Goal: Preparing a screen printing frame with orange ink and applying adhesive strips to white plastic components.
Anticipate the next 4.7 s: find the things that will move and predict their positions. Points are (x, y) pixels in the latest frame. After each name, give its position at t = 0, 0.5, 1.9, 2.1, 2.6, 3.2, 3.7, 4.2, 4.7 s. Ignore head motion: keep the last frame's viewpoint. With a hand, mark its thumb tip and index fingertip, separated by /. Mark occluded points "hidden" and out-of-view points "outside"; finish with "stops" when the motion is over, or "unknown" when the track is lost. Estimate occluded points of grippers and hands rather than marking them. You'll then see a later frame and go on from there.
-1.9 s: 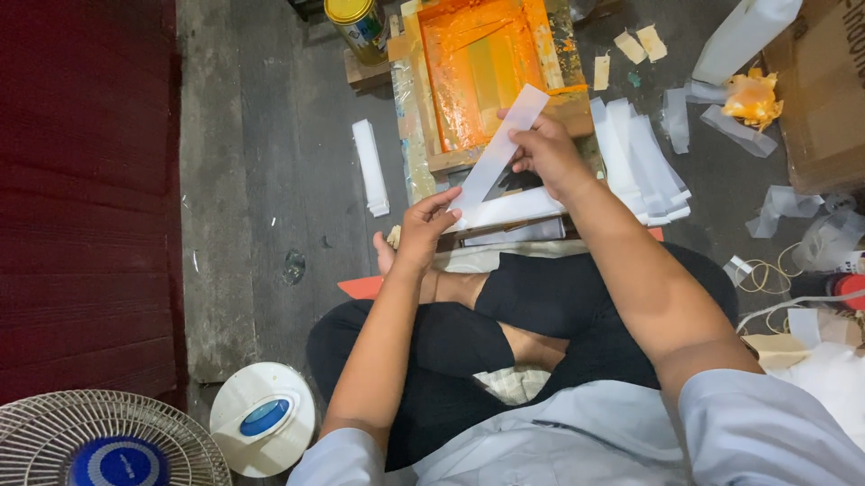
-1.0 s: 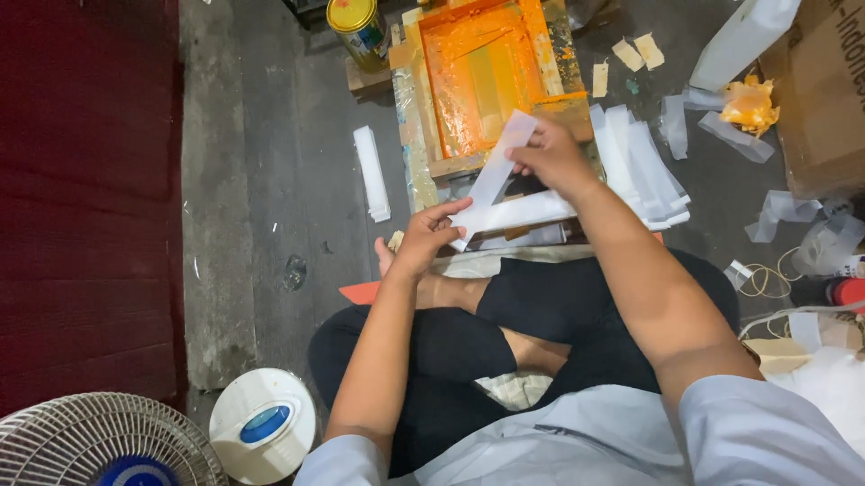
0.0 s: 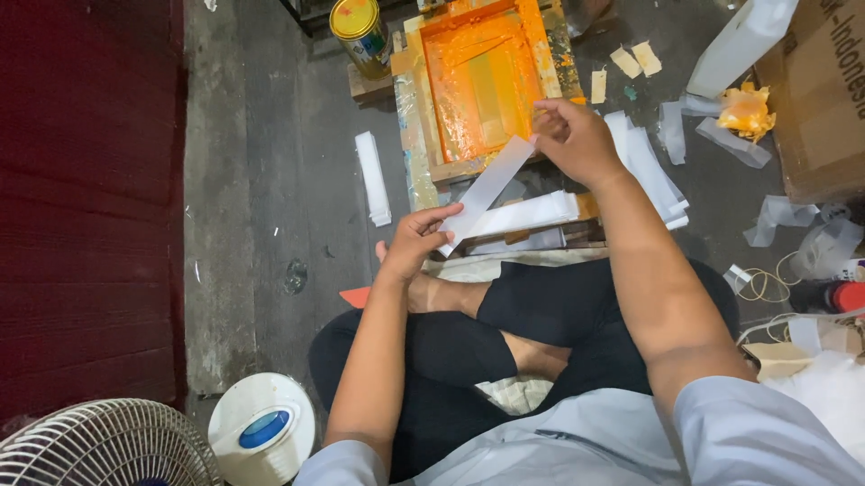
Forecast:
translucent white plastic strip: (487, 193) (482, 195) (485, 144) (497, 132) (500, 125) (504, 122) stops
wooden screen printing frame with orange ink: (485, 84) (485, 80) (481, 28) (484, 27) (488, 31) stops
wooden squeegee: (565, 105) (555, 119) (580, 1) outside outside outside outside stops
left hand: (456, 238)/(456, 204) (457, 236)/(456, 203) (479, 196)/(473, 176) (495, 194)/(490, 166) (496, 180)/(489, 156) (498, 180)/(491, 151) (528, 200)/(511, 172) stops
right hand: (539, 144)/(536, 109) (541, 164)/(537, 113) (553, 60)/(532, 45) (553, 65)/(533, 46) (552, 65)/(534, 48) stops

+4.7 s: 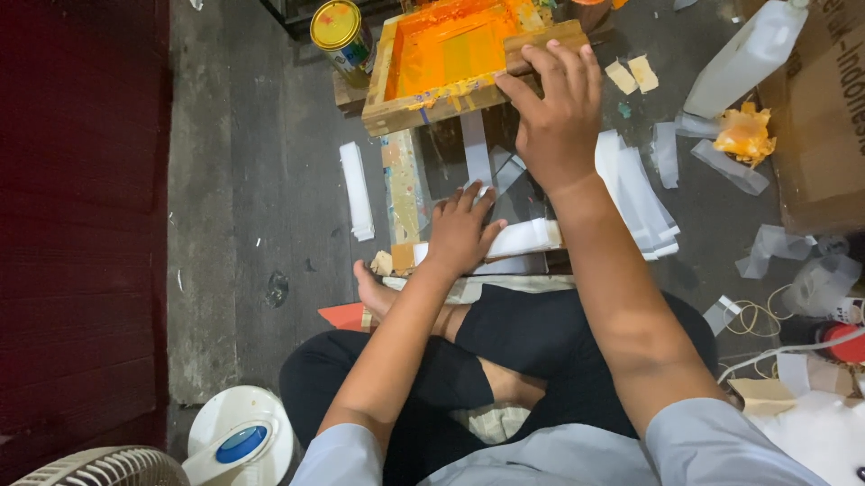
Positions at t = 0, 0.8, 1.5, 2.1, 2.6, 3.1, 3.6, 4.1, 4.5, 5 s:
translucent white plastic strip: (474, 144) (474, 148) (474, 148) (465, 171) (465, 171) hidden hidden hidden hidden hidden
wooden screen printing frame with orange ink: (456, 53) (455, 54) (454, 55) (454, 63) (445, 88) (450, 110) stops
wooden squeegee: (545, 43) (543, 45) (542, 46) (540, 50) (532, 100) (532, 138) (532, 129) (459, 91) (462, 108) (472, 166)
left hand: (502, 224)/(491, 189) (500, 225)/(485, 193) (499, 224)/(485, 193) (452, 245)/(446, 213) (408, 229)/(409, 219) (410, 224)/(410, 220) (396, 207)/(401, 205) (386, 206)/(390, 201) stops
right hand: (525, 92)/(503, 78) (523, 92)/(503, 77) (521, 90)/(502, 79) (525, 99)/(499, 82) (523, 154)/(500, 129) (520, 195)/(505, 158) (538, 137)/(527, 132) (459, 97)/(446, 102) (471, 121)/(458, 119) (478, 175)/(471, 173)

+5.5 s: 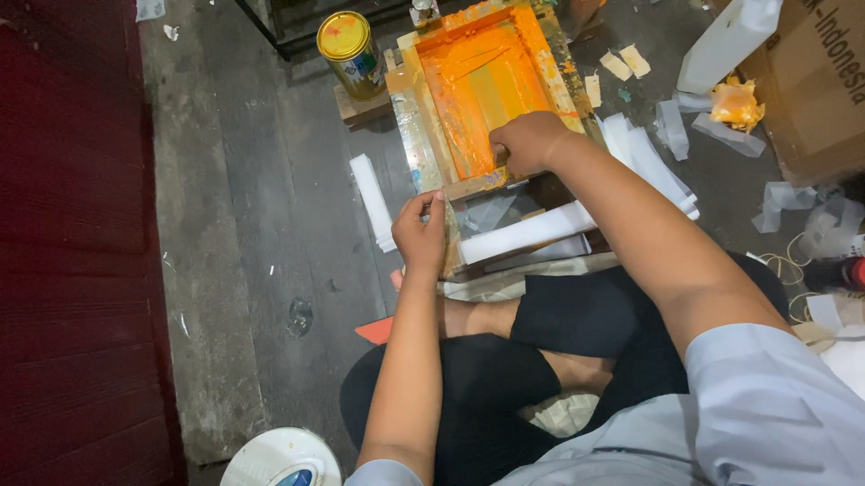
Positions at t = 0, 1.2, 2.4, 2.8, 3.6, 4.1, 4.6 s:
wooden squeegee: (511, 153) (509, 134) (502, 153) (480, 87) (506, 163) (487, 93) (499, 140)
right hand: (517, 165)/(505, 157) (510, 140)/(502, 140) (500, 157)/(499, 158) (473, 99)/(465, 83) (507, 177)/(502, 173) (476, 106)/(475, 101) (503, 155)/(488, 146)

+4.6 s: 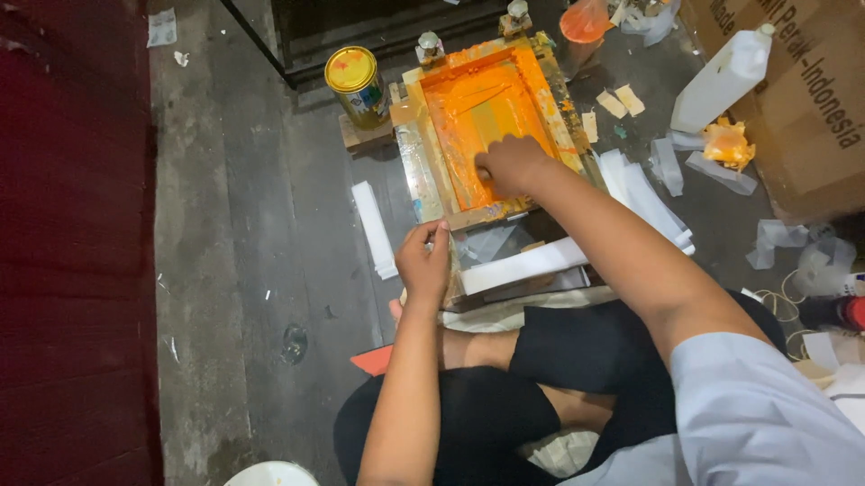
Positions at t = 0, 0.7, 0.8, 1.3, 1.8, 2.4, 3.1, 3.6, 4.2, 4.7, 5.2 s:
wooden squeegee: (497, 170) (484, 120) (482, 126) (503, 196) (479, 121) (494, 171) (478, 127) (498, 193) (477, 127) (517, 185) (592, 146)
left hand: (444, 226)/(447, 225) (445, 227)/(448, 226) (446, 227)/(448, 226) (442, 228)/(445, 227) (444, 227)/(447, 226) (441, 228)/(445, 226) (443, 225)/(446, 224) (439, 226)/(442, 224) (438, 225)/(442, 222) (441, 226)/(445, 227) (468, 246)/(466, 244)
right hand: (501, 184)/(487, 176) (477, 134)/(471, 125) (477, 141)/(472, 128) (500, 208)/(495, 202) (472, 133)/(465, 121) (495, 186)/(484, 177) (474, 149)/(468, 130) (496, 207)/(493, 200) (467, 137)/(466, 129) (525, 196)/(501, 185) (589, 165)/(566, 141)

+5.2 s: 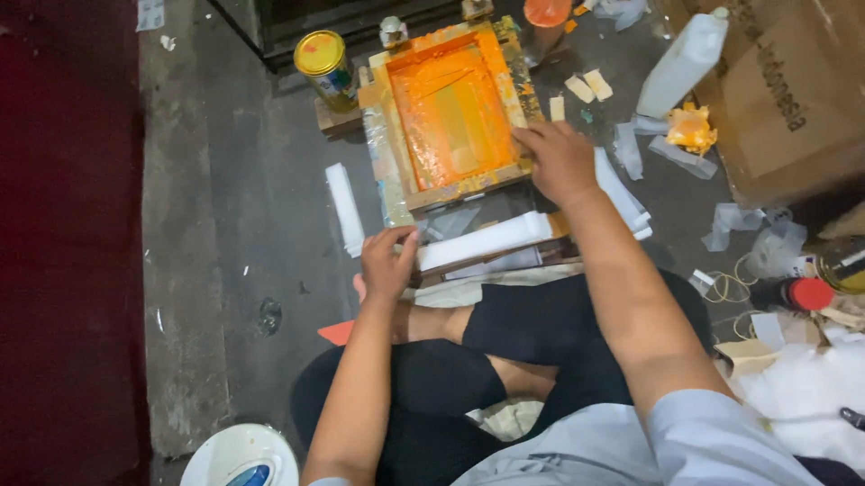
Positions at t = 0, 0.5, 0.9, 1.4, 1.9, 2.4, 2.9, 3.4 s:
translucent white plastic strip: hidden hidden hidden (487, 192) (475, 174) (474, 179) (479, 213) (456, 193)
wooden screen printing frame with orange ink: (453, 115) (453, 115) (452, 116) (453, 106) (453, 91) (455, 95) (458, 97) (459, 109)
wooden squeegee: (539, 138) (540, 146) (536, 140) (548, 120) (550, 97) (551, 98) (551, 107) (545, 131)
left hand: (416, 234)/(415, 232) (432, 243)/(428, 239) (451, 245)/(448, 239) (480, 238)/(473, 225) (478, 213)/(474, 183) (472, 218)/(469, 205) (425, 247)/(424, 235) (406, 240)/(404, 232)
right hand: (538, 156)/(514, 133) (524, 191)/(512, 149) (517, 187)/(509, 156) (515, 172)/(515, 144) (524, 145)/(522, 118) (523, 145)/(527, 113) (524, 153)/(525, 124) (520, 179)/(508, 146)

